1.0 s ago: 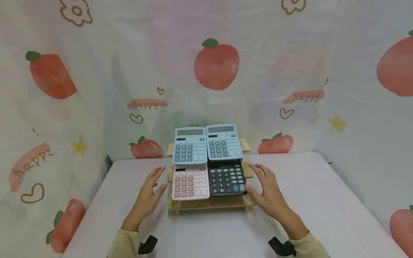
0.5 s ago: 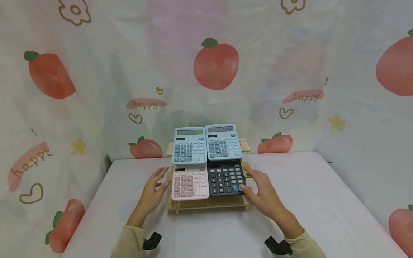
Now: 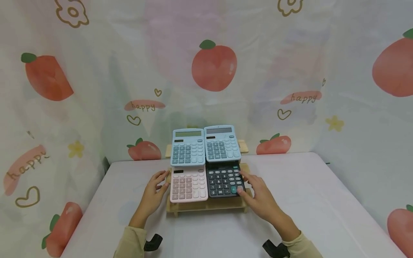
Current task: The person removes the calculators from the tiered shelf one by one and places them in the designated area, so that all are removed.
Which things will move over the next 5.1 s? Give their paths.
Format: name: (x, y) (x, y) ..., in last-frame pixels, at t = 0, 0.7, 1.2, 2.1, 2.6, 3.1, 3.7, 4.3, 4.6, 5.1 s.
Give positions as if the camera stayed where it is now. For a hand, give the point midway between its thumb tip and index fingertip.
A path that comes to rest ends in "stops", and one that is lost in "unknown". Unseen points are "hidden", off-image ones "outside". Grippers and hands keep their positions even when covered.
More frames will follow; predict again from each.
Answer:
black calculator: (225, 179) (225, 180) (226, 180) (226, 180) (232, 181) (239, 182) (248, 183) (258, 179) (261, 176) (272, 170)
right hand: (245, 179) (245, 178) (246, 178) (248, 177) (255, 178) (262, 179) (272, 180) (282, 176) (286, 174) (295, 171)

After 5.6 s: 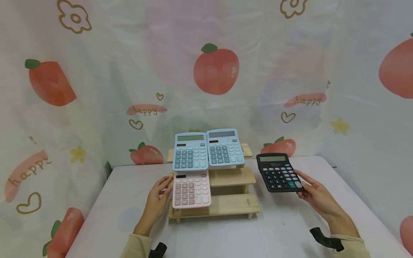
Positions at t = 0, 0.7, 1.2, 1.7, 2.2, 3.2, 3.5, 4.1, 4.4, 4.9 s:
black calculator: (279, 172) (273, 180) (272, 183) stops
right hand: (303, 173) (295, 181) (296, 184) stops

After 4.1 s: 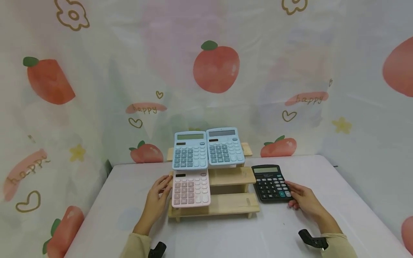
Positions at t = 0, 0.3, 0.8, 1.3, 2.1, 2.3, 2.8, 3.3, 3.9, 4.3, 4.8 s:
right hand: (295, 187) (296, 186) (294, 185) (294, 184) (297, 174) (295, 173) (280, 174) (266, 180) (251, 190) (242, 196) (229, 201)

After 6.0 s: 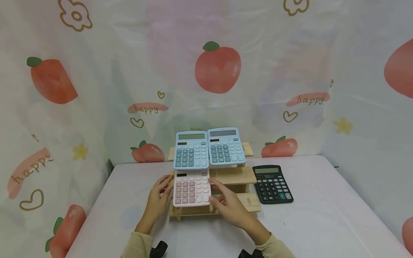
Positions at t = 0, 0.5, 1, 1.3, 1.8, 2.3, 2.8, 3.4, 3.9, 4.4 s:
pink calculator: (192, 185) (192, 185) (192, 185) (192, 185) (194, 187) (198, 191) (203, 194) (215, 198) (225, 200) (233, 201)
right hand: (216, 187) (216, 185) (215, 185) (216, 185) (218, 187) (221, 191) (228, 194) (240, 198) (250, 199) (259, 200)

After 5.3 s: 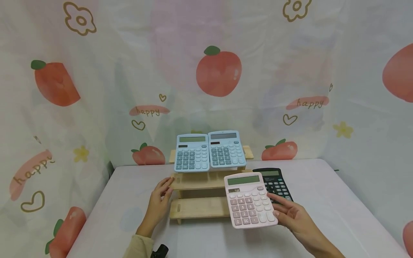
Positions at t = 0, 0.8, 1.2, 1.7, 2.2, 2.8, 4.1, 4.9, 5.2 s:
pink calculator: (250, 200) (264, 194) (269, 191) (277, 189) (284, 187) (294, 184) (309, 182) (306, 184) (306, 184)
right hand: (276, 200) (289, 198) (296, 195) (304, 194) (312, 193) (321, 189) (330, 182) (327, 182) (331, 186)

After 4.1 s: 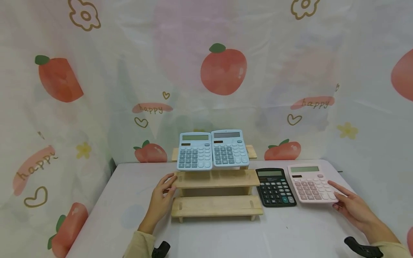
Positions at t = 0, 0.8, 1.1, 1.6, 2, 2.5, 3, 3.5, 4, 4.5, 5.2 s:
right hand: (334, 184) (331, 183) (334, 187) (333, 186) (330, 184) (333, 185) (331, 181) (320, 179) (306, 178) (291, 175) (271, 168)

